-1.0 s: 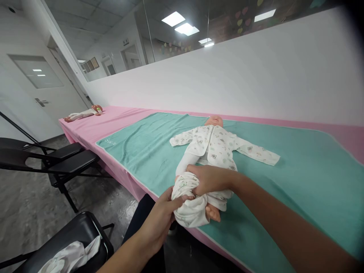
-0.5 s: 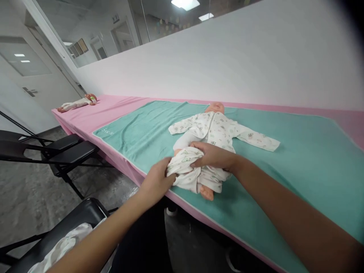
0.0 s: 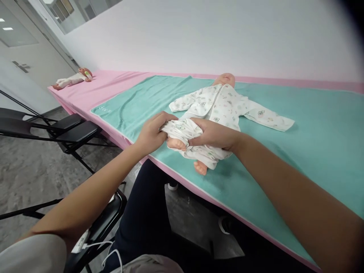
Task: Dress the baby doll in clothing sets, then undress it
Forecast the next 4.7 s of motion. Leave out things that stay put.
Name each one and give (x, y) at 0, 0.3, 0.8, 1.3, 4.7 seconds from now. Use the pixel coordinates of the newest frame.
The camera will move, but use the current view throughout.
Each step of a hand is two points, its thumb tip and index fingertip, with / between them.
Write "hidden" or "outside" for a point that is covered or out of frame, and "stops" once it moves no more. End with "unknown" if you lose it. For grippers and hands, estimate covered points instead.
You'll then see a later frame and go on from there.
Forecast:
left hand: (162, 133)/(175, 122) (172, 143)/(172, 126) (138, 189)/(143, 193) (130, 209)/(141, 201) (146, 134)/(147, 142)
right hand: (189, 145)/(184, 132) (192, 130)/(192, 124) (192, 136)/(189, 122) (146, 235)/(165, 203) (230, 152)/(230, 163)

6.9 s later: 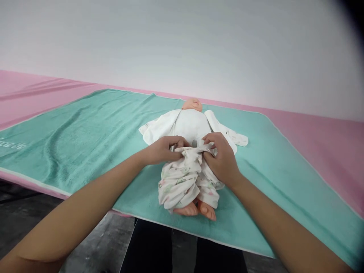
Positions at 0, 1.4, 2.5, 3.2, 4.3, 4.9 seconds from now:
white printed baby pants: (189, 176) (190, 153) (191, 157) (192, 162) (196, 160) (196, 160)
baby doll with white cloth body: (192, 140) (192, 140) (192, 132) stops
left hand: (181, 156)/(180, 155) (184, 115)/(185, 114) (177, 128)/(177, 128) (175, 132)/(173, 127) (176, 127)/(175, 125) (176, 127)/(175, 125)
right hand: (208, 153)/(205, 146) (203, 120)/(198, 119) (205, 135)/(199, 131) (209, 135)/(203, 128) (215, 125)/(208, 130) (213, 123)/(207, 128)

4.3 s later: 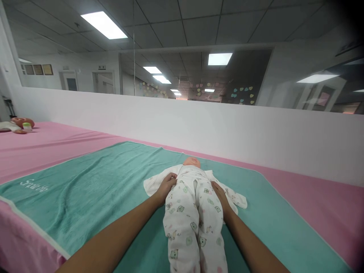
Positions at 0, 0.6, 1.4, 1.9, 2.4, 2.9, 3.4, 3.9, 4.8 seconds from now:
left hand: (178, 182)/(177, 179) (178, 181)/(177, 180) (188, 176)/(188, 172) (189, 177)/(189, 173) (186, 170)/(187, 172) (182, 171)/(181, 174) (180, 177)/(176, 180) (179, 175)/(176, 178) (174, 213)/(173, 215)

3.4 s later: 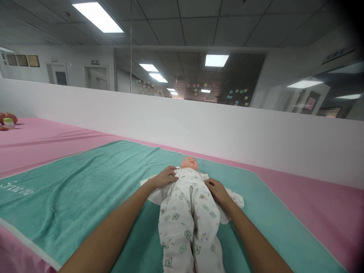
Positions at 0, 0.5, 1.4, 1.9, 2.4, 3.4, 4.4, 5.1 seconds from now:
white printed baby pants: (189, 216) (189, 217) (203, 234) (207, 240) (214, 267) outside (194, 234) (192, 254)
left hand: (179, 178)/(175, 181) (177, 175)/(174, 178) (174, 215)/(173, 217) outside outside outside (179, 172)/(177, 174) (168, 172)/(161, 175)
right hand: (205, 181)/(206, 188) (206, 192)/(204, 194) (219, 226)/(226, 239) outside outside outside (204, 176)/(205, 180) (211, 188)/(215, 192)

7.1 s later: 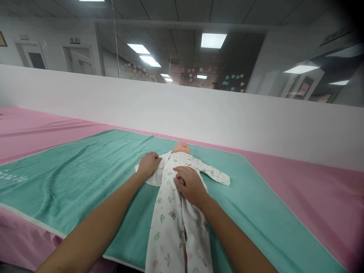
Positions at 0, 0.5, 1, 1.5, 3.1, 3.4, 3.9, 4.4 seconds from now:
left hand: (160, 158)/(158, 161) (160, 159)/(156, 161) (177, 176)/(185, 169) (173, 180)/(181, 184) (131, 158)/(132, 152) (171, 162)/(174, 158) (189, 164)/(192, 160) (179, 154)/(181, 153)
right hand: (179, 179)/(179, 184) (179, 178)/(179, 184) (188, 165)/(186, 169) (181, 155)/(182, 156) (174, 189)/(172, 192) (176, 187)/(176, 195) (176, 182)/(181, 195) (188, 171)/(188, 168)

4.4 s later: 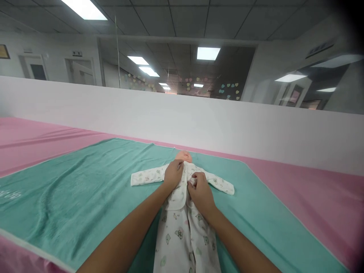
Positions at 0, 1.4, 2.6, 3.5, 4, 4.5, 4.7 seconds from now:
left hand: (181, 164)/(184, 162) (183, 161)/(185, 164) (188, 162)/(185, 164) (189, 161)/(187, 163) (185, 163)/(186, 162) stops
right hand: (192, 182)/(192, 178) (189, 159)/(188, 162) (192, 161)/(190, 162) (188, 163)/(186, 163) (190, 162)/(186, 166) stops

